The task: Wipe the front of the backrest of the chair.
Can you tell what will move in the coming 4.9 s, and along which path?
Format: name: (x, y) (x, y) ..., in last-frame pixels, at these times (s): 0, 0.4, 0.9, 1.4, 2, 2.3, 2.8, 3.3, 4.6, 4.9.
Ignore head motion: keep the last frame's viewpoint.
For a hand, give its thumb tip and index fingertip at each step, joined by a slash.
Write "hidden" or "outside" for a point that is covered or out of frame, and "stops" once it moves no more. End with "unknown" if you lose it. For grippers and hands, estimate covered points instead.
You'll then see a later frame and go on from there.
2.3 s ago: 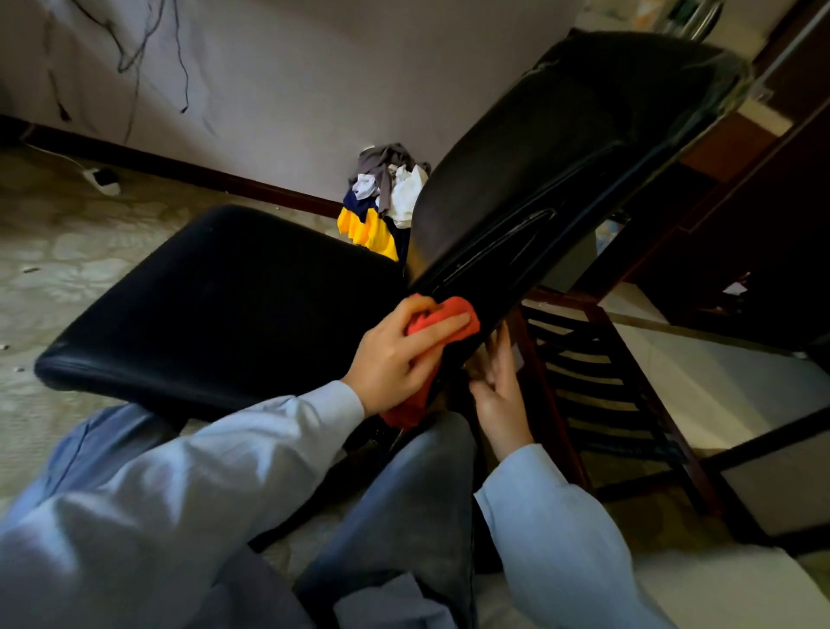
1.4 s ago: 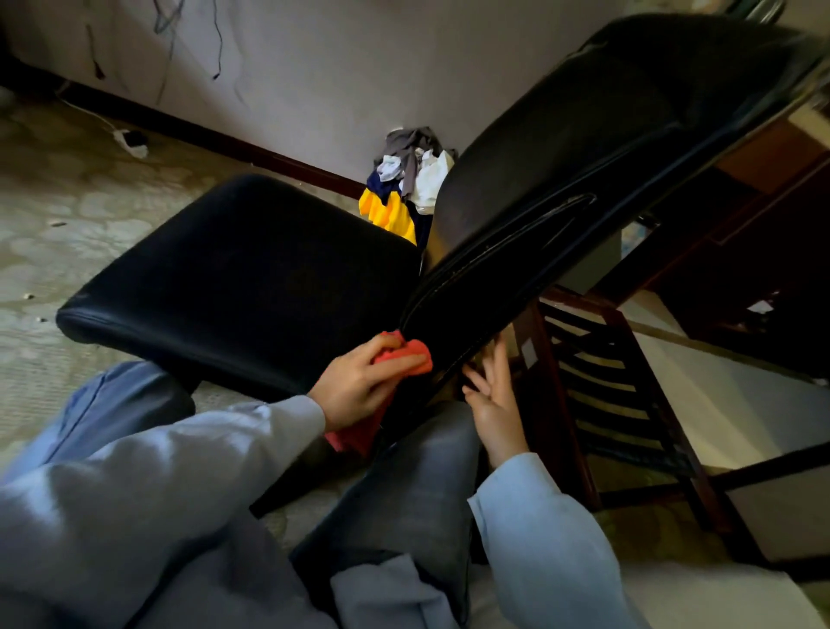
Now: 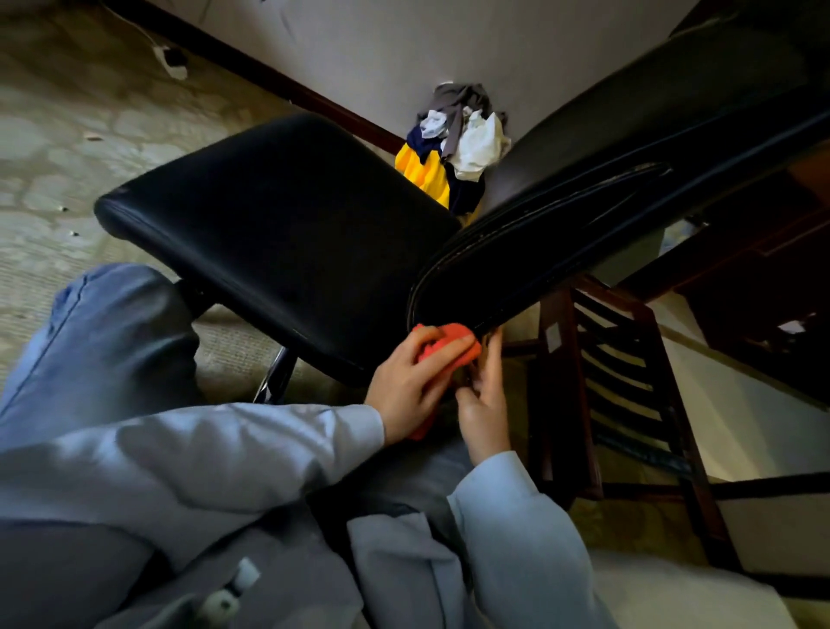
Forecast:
red cleaning cloth: (447, 355) (384, 359) (338, 337) (399, 367) (363, 392) (373, 408) (416, 393) (447, 298) (462, 228) (572, 172)
left hand: (451, 366)/(467, 331) (385, 383)/(414, 361) (338, 337)/(337, 302) (399, 379)/(401, 363) (364, 377)/(358, 395) (363, 377)/(363, 396) (410, 351)/(404, 351) (441, 253)/(440, 235) (462, 254)/(475, 209) (573, 199)/(611, 154)
right hand: (457, 388)/(493, 319) (430, 391)/(463, 328) (437, 396)/(441, 330) (436, 400)/(450, 332) (425, 399)/(458, 338) (419, 405)/(451, 340) (425, 401)/(448, 335) (487, 345)/(536, 292) (465, 329)/(551, 271) (467, 326)/(546, 271)

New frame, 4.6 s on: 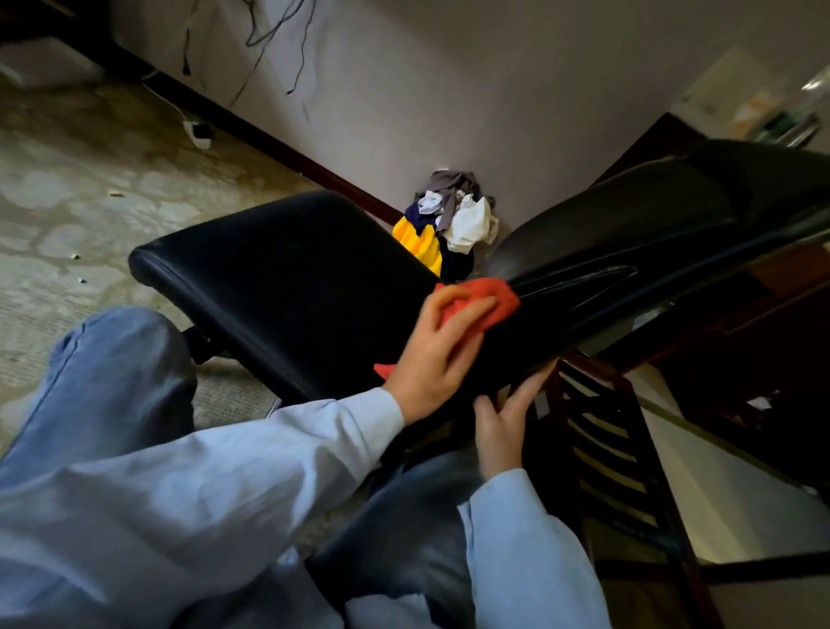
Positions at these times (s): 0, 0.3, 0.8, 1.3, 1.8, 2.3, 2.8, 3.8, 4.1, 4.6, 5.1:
red cleaning cloth: (475, 309) (567, 273) (511, 291) (607, 177) (535, 212) (755, 159) (702, 219) (737, 220) (829, 106) (820, 173) (793, 135)
left hand: (475, 330)/(486, 293) (568, 294)/(596, 262) (509, 291)/(533, 264) (608, 221)/(651, 170) (547, 229)/(586, 200) (773, 180)/outside (825, 135)/outside outside outside outside outside
right hand: (473, 395)/(548, 348) (473, 392)/(544, 348) (460, 391)/(527, 345) (450, 384)/(480, 326) (579, 287)/(658, 212) (654, 244)/outside (712, 284)/(815, 239) outside (816, 265)/outside outside (809, 193)/outside

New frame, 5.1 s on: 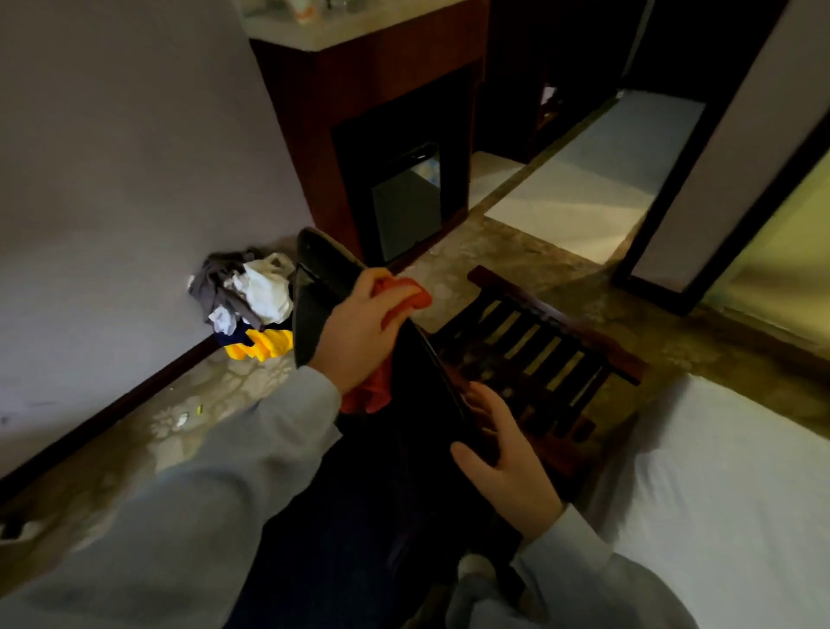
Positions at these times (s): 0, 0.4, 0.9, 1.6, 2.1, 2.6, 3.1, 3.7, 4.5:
red cleaning cloth: (386, 331) (373, 329) (363, 365) (363, 341) (436, 428) (405, 402) (451, 566) (459, 475) (448, 579)
left hand: (408, 304)/(420, 289) (387, 297)/(400, 287) (410, 310)/(428, 301) (408, 304)/(410, 316) (488, 386)/(495, 395) (450, 351)/(449, 356) (510, 485)/(506, 487) (488, 504)/(482, 487) (469, 595)/(491, 563)
right hand: (445, 440)/(463, 382) (439, 457)/(442, 384) (437, 460)/(448, 390) (464, 426)/(446, 384) (504, 446)/(464, 391) (523, 490)/(474, 418) (508, 528)/(481, 441) (486, 583)/(474, 480) outside/(470, 559)

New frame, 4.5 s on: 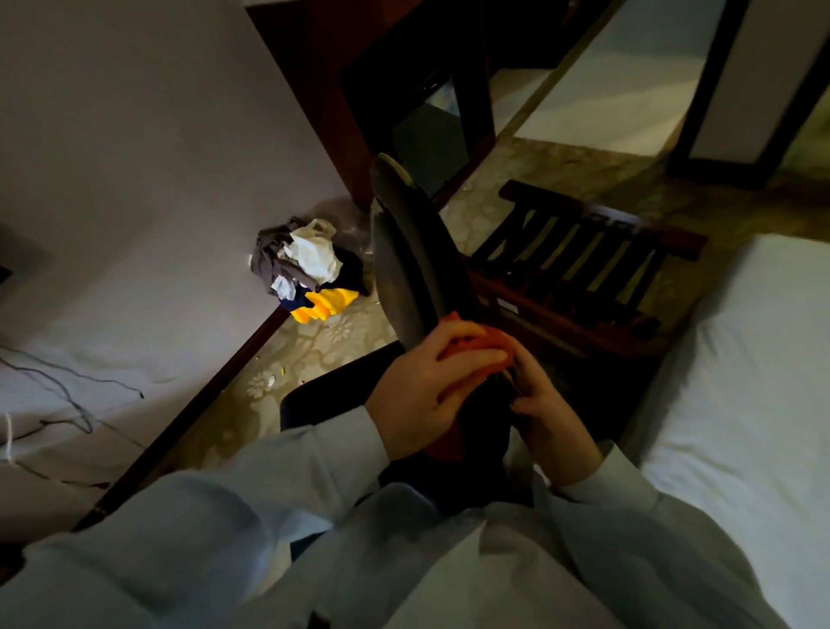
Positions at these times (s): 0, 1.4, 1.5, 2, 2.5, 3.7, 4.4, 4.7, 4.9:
red cleaning cloth: (469, 363) (411, 211) (397, 208) (346, 208) (357, 208) (348, 189) (339, 181) (342, 175) (358, 186)
left hand: (487, 369)/(506, 348) (418, 204)/(430, 183) (403, 202)/(415, 181) (324, 168)/(329, 158) (356, 167)/(361, 158) (376, 158)/(386, 165) (364, 145)/(367, 155) (375, 148)/(380, 160) (391, 161)/(398, 170)
right hand: (484, 417)/(480, 336) (426, 231)/(450, 183) (422, 228)/(434, 184) (414, 233)/(413, 196) (412, 225)/(412, 197) stops

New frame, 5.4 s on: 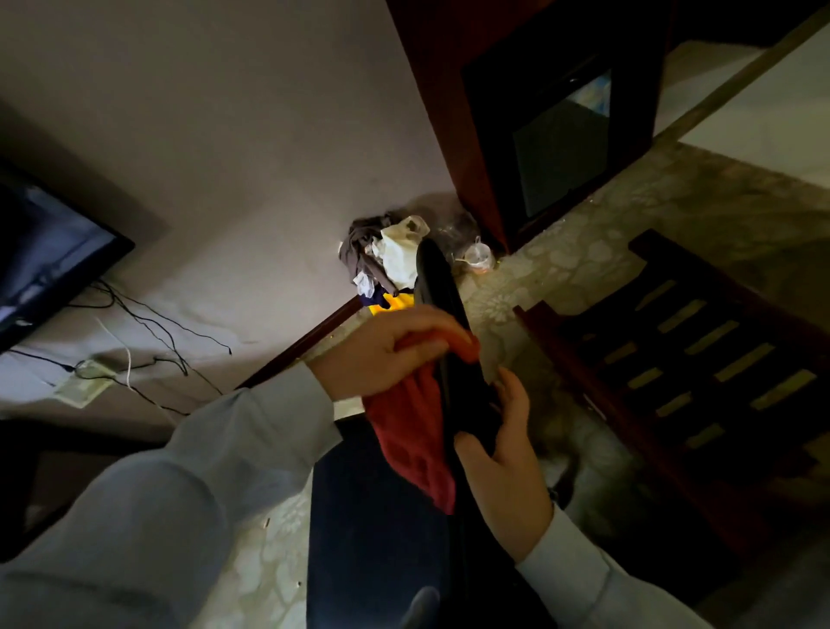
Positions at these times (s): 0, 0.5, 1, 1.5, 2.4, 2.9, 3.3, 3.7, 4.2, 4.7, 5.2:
red cleaning cloth: (415, 409) (443, 344) (397, 402) (424, 317) (430, 307) (407, 417) (432, 326) (428, 427) (396, 342) (418, 326) (430, 426)
left hand: (451, 340)/(474, 343) (448, 339)/(465, 316) (384, 347)/(393, 331) (418, 287)/(422, 270) (425, 297)/(432, 281) (422, 358)/(435, 338) (434, 329)/(437, 301) (438, 444)/(444, 406) (389, 331)/(390, 310) (420, 324)/(423, 298) (407, 389)/(412, 386)
right hand: (456, 432)/(484, 362) (453, 431)/(458, 361) (434, 362)/(446, 305) (430, 353)/(431, 295) (426, 337)/(430, 296) (424, 333)/(428, 294) (444, 331)/(436, 289) (428, 348)/(421, 307) (407, 346)/(399, 316) (416, 327)/(412, 302) (415, 347)/(408, 325)

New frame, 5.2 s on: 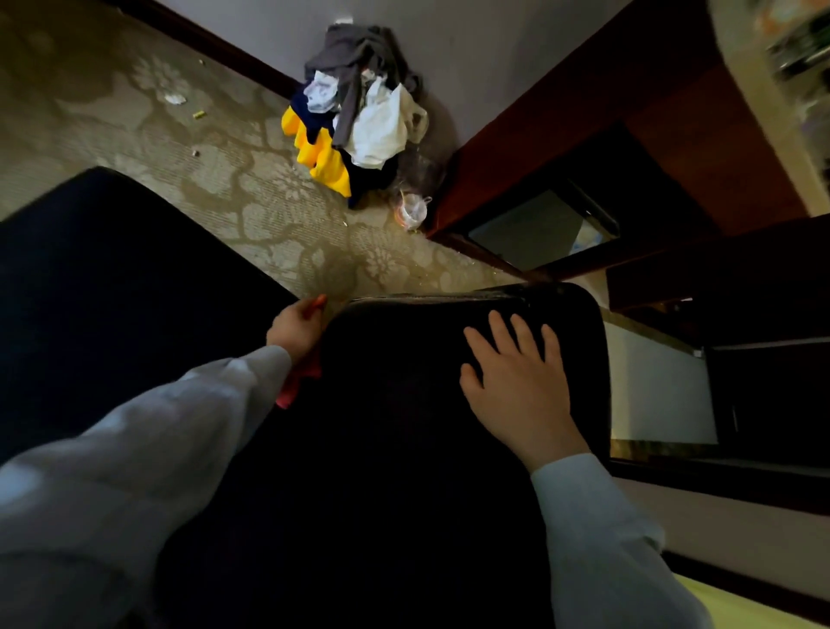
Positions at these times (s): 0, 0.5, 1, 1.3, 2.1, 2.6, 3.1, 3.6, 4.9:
red cleaning cloth: (303, 361) (325, 330) (381, 306) (315, 313) (362, 292) (378, 293) (407, 312) (447, 286) (461, 294)
left hand: (323, 306)/(323, 301) (360, 290)/(351, 302) (419, 275)/(437, 271) (340, 290)/(350, 291) (368, 290)/(373, 274) (385, 291)/(392, 287) (446, 256)/(466, 253) (452, 288)/(459, 285) (462, 297)/(477, 291)
right hand: (462, 356)/(464, 313) (443, 344)/(442, 308) (437, 346)/(431, 315) (436, 348)/(430, 318) (435, 350)/(429, 323) (436, 347)/(430, 318) (440, 350)/(434, 321) (448, 363)/(442, 330) (444, 379)/(441, 334)

